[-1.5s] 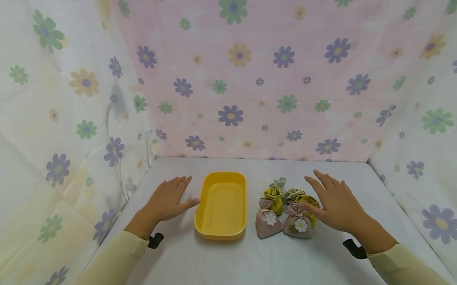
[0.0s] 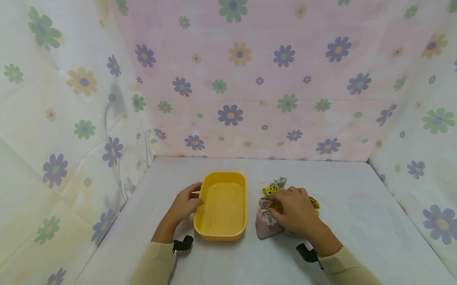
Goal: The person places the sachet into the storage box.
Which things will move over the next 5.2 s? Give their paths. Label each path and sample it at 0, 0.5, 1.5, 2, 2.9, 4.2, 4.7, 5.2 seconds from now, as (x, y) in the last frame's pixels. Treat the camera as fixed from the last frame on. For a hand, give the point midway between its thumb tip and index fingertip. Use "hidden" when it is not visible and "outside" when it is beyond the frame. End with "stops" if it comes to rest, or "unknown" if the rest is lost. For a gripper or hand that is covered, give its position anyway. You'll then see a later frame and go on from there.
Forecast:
pink sachet with white daisy: (268, 222) (268, 222) (266, 225) (266, 224) (260, 215) (247, 199) (239, 193) (232, 188)
right hand: (265, 206) (265, 211) (259, 209) (260, 205) (260, 198) (245, 182) (235, 176) (227, 172)

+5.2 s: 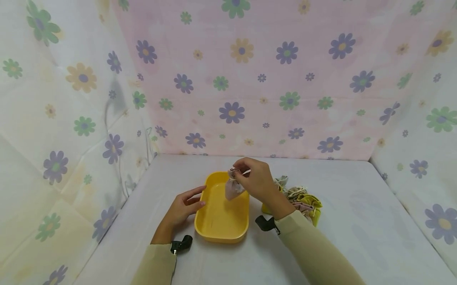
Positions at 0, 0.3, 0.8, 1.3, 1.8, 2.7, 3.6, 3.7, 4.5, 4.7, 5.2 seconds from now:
pink sachet with white daisy: (233, 187) (228, 187) (223, 186) (219, 186) stops
right hand: (229, 170) (223, 171) (217, 170) (213, 171) (210, 173) (217, 171) (231, 176) (235, 177) (259, 186) (263, 189) (275, 194)

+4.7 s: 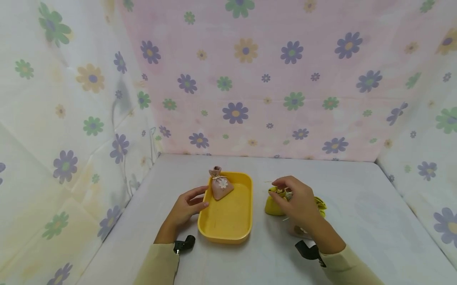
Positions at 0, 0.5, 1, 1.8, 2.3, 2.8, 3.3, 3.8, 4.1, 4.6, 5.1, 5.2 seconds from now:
pink sachet with white flower and green leaf: (300, 230) (300, 230) (300, 230) (300, 223) (300, 223) (299, 223) (294, 222) (291, 220) (289, 219) (284, 217) (279, 214) (278, 213)
right hand: (267, 190) (279, 196) (293, 205) (296, 209) (295, 210) (295, 210) (294, 209) (291, 206) (289, 204) (285, 202) (278, 197) (276, 196)

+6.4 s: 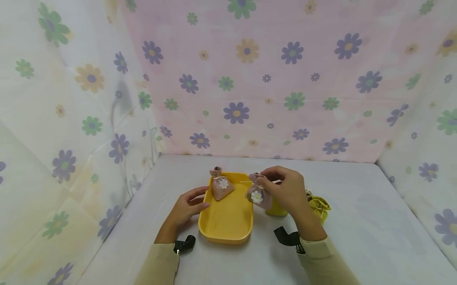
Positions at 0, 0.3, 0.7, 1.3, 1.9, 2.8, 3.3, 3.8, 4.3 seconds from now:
pink sachet with white flower and green leaf: (258, 193) (253, 190) (245, 189) stops
right hand: (254, 177) (249, 173) (243, 174) (238, 175) (239, 177) (238, 180) (240, 180) (249, 181) (265, 181)

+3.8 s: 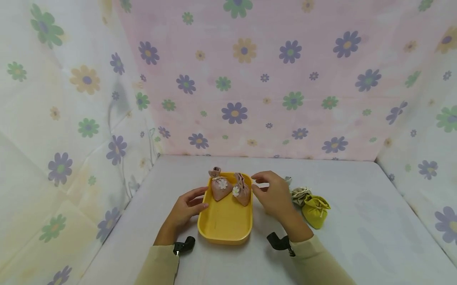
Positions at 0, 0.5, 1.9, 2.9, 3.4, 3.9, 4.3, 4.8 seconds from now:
right hand: (248, 181) (263, 181) (274, 192) (273, 193) (275, 191) stops

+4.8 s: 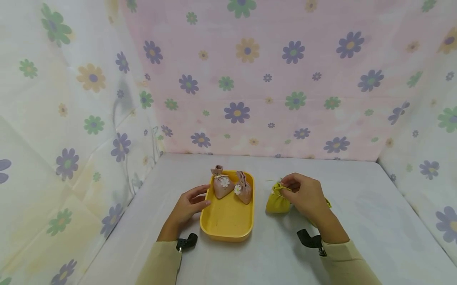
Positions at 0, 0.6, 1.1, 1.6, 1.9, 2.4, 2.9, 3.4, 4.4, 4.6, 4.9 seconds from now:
yellow-green drawstring sachet: (278, 199) (276, 197) (270, 195) (265, 192) (259, 191) (245, 194) (236, 194) (227, 197) stops
right hand: (277, 187) (273, 184) (268, 180) (261, 178) (255, 177) (241, 179) (231, 179) (222, 182) (222, 186) (226, 187) (233, 186)

